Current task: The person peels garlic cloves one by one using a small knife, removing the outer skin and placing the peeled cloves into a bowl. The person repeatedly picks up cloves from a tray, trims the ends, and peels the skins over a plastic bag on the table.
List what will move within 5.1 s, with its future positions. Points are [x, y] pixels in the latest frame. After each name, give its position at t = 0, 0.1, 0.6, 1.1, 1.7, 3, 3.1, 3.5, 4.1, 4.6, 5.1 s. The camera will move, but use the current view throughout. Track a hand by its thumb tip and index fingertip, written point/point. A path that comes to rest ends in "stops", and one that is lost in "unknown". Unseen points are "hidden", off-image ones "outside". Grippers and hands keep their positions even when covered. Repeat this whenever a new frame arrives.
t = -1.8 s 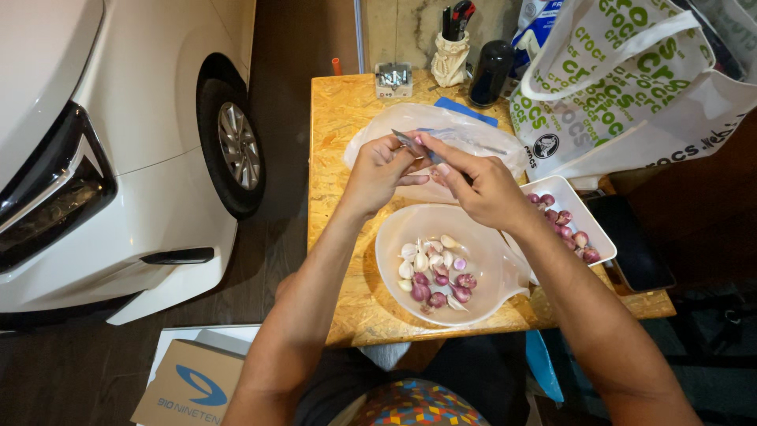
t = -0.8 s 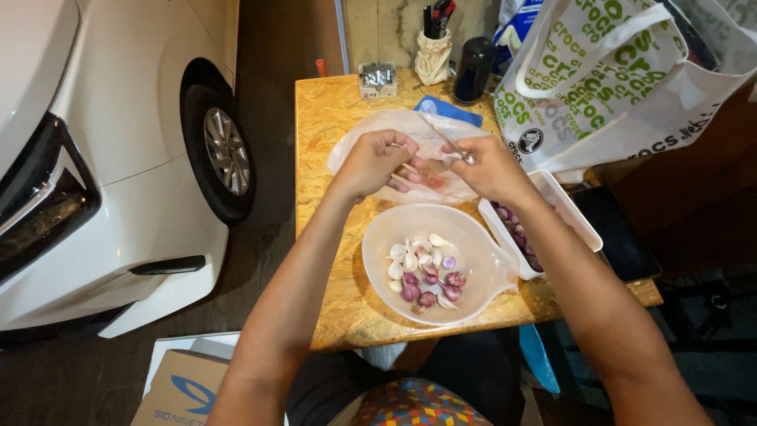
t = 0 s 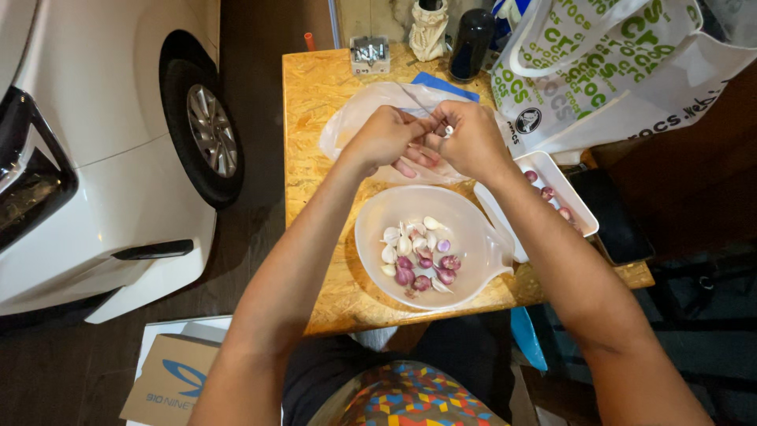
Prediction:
small knife: [426, 110] [427, 111] [470, 147] [462, 140] [462, 130] [411, 130] [411, 132] [408, 129] [422, 126] [423, 124] [422, 117]
pale garlic clove: hidden hidden hidden hidden [411, 142] [402, 138] [403, 138] [404, 137] [403, 127] [400, 140] [393, 139]
left hand: [427, 124]/[435, 135] [420, 125]/[431, 130] [430, 179]/[433, 169] [433, 228]/[429, 229] [407, 145]/[417, 133] [401, 138]/[410, 140] [403, 137]/[410, 139] [402, 137]/[409, 137] [392, 129]/[407, 123] [398, 141]/[399, 134] [385, 144]/[390, 139]
right hand: [425, 139]/[433, 130] [427, 132]/[434, 126] [465, 184]/[462, 184] [453, 175]/[454, 179] [462, 139]/[455, 125] [425, 147]/[409, 122] [422, 149]/[407, 126] [420, 143]/[402, 125] [435, 127]/[426, 142] [434, 123]/[427, 142] [432, 131]/[426, 126]

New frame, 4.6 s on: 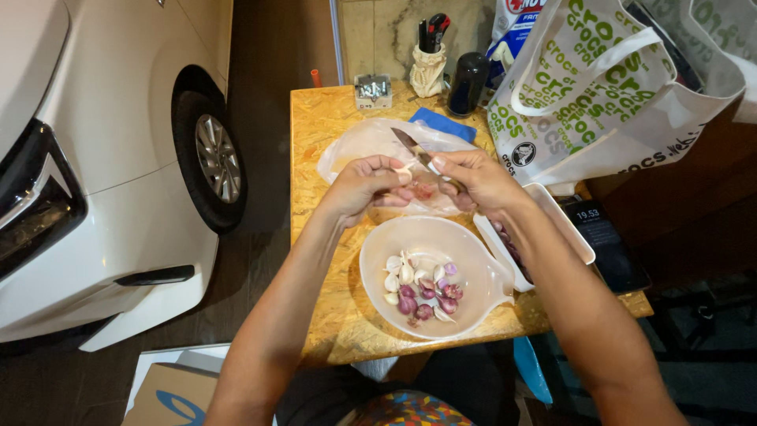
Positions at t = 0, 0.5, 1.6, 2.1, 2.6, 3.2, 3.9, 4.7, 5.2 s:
small knife: [426, 160] [424, 152] [413, 161] [415, 154] [416, 160] [421, 153] [422, 156] [423, 160] [415, 143]
pale garlic clove: [403, 174] [397, 173] [396, 157] [398, 153] [400, 158] [404, 148] [394, 156] [395, 173] hidden
left hand: [402, 175]/[402, 169] [389, 177]/[394, 173] [393, 156]/[402, 151] [392, 155]/[402, 147] [405, 164]/[401, 152] [404, 158]/[403, 139] [402, 157]/[396, 148] [399, 184]/[409, 168] [435, 235]/[441, 226]
right hand: [436, 159]/[430, 176] [434, 166]/[428, 160] [428, 165]/[406, 153] [430, 156]/[409, 152] [427, 159]/[408, 154] [431, 151]/[412, 148] [431, 153]/[412, 150] [423, 158]/[420, 173] [426, 170]/[438, 165]

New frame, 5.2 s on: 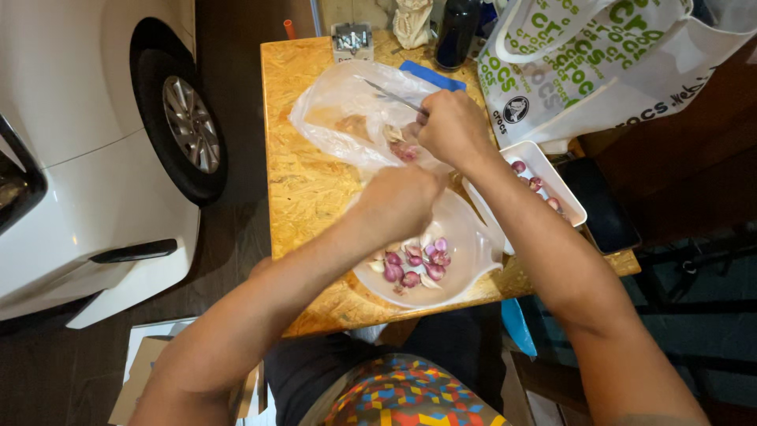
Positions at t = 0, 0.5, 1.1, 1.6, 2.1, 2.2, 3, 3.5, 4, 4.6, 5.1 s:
small knife: [399, 99] [415, 126] [410, 178] [414, 169] [414, 151] [417, 144] [414, 105] [411, 106] [382, 121] [387, 112] [397, 118]
pale garlic clove: hidden hidden [397, 165] [400, 160] [403, 156] [400, 151] [380, 137] [378, 119] [377, 110] [384, 116] [380, 122]
left hand: [421, 200]/[428, 191] [425, 230]/[434, 218] [385, 177]/[403, 153] [395, 169]/[405, 170] [397, 164]/[407, 156] [393, 154]/[406, 152] [371, 138]/[374, 131] [370, 127]/[375, 113] [365, 121]/[373, 95] [368, 118]/[377, 110] [374, 122]/[377, 110]
right hand: [411, 129]/[424, 123] [410, 144]/[422, 131] [426, 193]/[410, 152] [427, 186]/[409, 150] [429, 159]/[410, 142] [436, 148]/[413, 145] [425, 108]/[410, 109] [419, 123]/[421, 119] [400, 136]/[384, 98] [404, 129]/[386, 107] [414, 121]/[393, 117]

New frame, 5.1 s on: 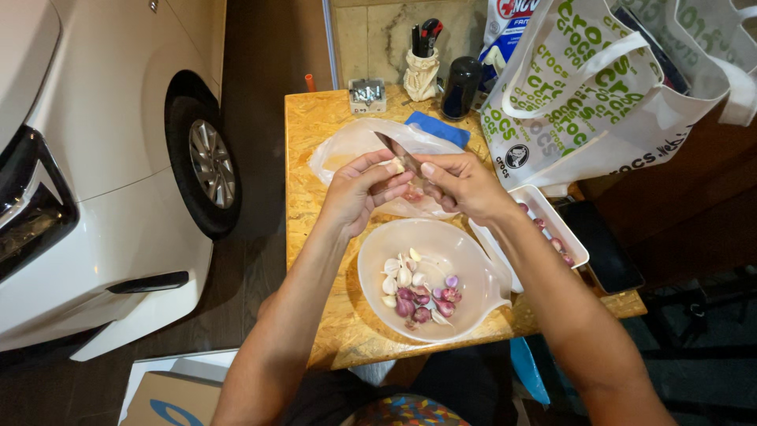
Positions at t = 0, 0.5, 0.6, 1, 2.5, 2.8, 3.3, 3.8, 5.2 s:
small knife: [409, 163] [432, 141] [425, 155] [418, 151] [412, 170] [410, 160] [409, 160] [409, 160] [425, 157]
pale garlic clove: [394, 167] [393, 171] [382, 165] [388, 167] [396, 163] [399, 163] [397, 161] [398, 160] [379, 159]
left hand: [389, 166]/[391, 156] [386, 178]/[392, 165] [377, 173]/[381, 162] [385, 174]/[383, 165] [394, 172]/[392, 164] [391, 169]/[394, 158] [397, 167]/[397, 155] [401, 169]/[397, 163] [369, 156]/[384, 151]
right hand: [425, 167]/[406, 162] [444, 147]/[429, 143] [432, 157]/[421, 156] [438, 174]/[429, 164] [418, 178]/[399, 160] [426, 170]/[407, 161] [425, 172]/[408, 159] [423, 172]/[405, 156] [434, 170]/[433, 166]

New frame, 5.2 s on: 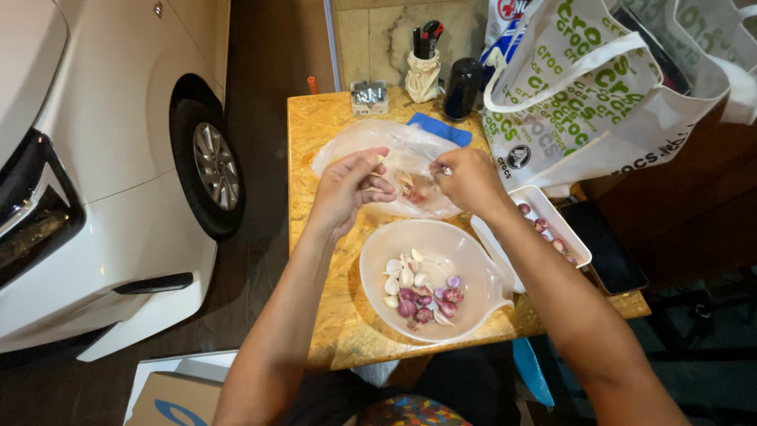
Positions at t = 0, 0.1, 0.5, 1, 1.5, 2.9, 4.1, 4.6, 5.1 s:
small knife: [426, 159] [421, 149] [409, 157] [406, 164] [401, 157] [405, 166] [428, 142] [426, 137] [400, 158]
pale garlic clove: [380, 161] [385, 163] [395, 155] [402, 157] [395, 154] [396, 159] [392, 162] [399, 163] [392, 160]
left hand: [370, 157]/[385, 153] [380, 164]/[393, 157] [388, 156]/[396, 150] [392, 162]/[403, 155] [384, 158]/[393, 154] [389, 163]/[398, 164] [380, 163]/[393, 156] [384, 158]/[401, 163] [379, 160]/[390, 156]
right hand: [435, 171]/[434, 168] [434, 166]/[434, 164] [416, 175]/[411, 153] [423, 178]/[409, 147] [414, 171]/[403, 142] [418, 182]/[402, 153] [428, 160]/[427, 155] [410, 159]/[408, 153] [420, 168]/[410, 135]

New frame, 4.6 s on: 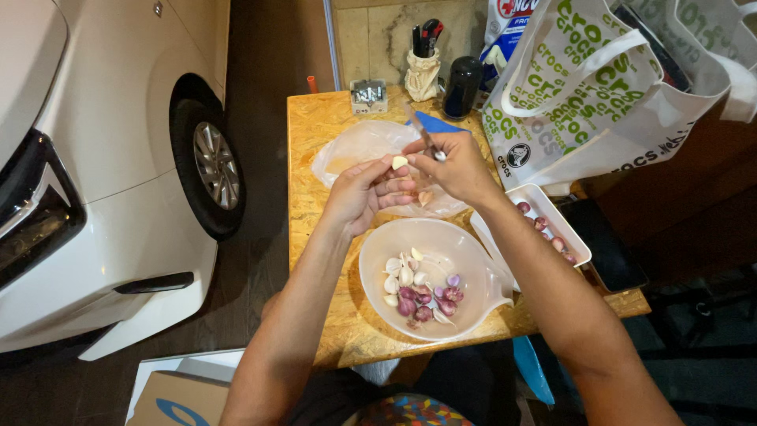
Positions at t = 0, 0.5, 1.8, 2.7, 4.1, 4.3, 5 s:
small knife: [426, 136] [399, 157] [422, 149] [426, 162] [410, 151] [413, 152] [423, 164]
pale garlic clove: [399, 162] [392, 159] [398, 159] [391, 198] [427, 254] [427, 254] hidden
translucent plastic bag: [399, 166] [399, 166] [399, 166] [399, 166] [402, 145] [388, 153] [389, 174]
left hand: [384, 157]/[400, 163] [379, 159]/[390, 155] [397, 167]/[401, 149] [390, 209]/[397, 188] [392, 189]/[384, 186] [378, 202]/[372, 195] [433, 271]/[432, 270]
right hand: [410, 158]/[408, 152] [419, 167]/[410, 134] [434, 159]/[417, 144] [440, 173]/[428, 165] [408, 170]/[409, 168] [438, 168]/[431, 164] [437, 184]/[442, 171]

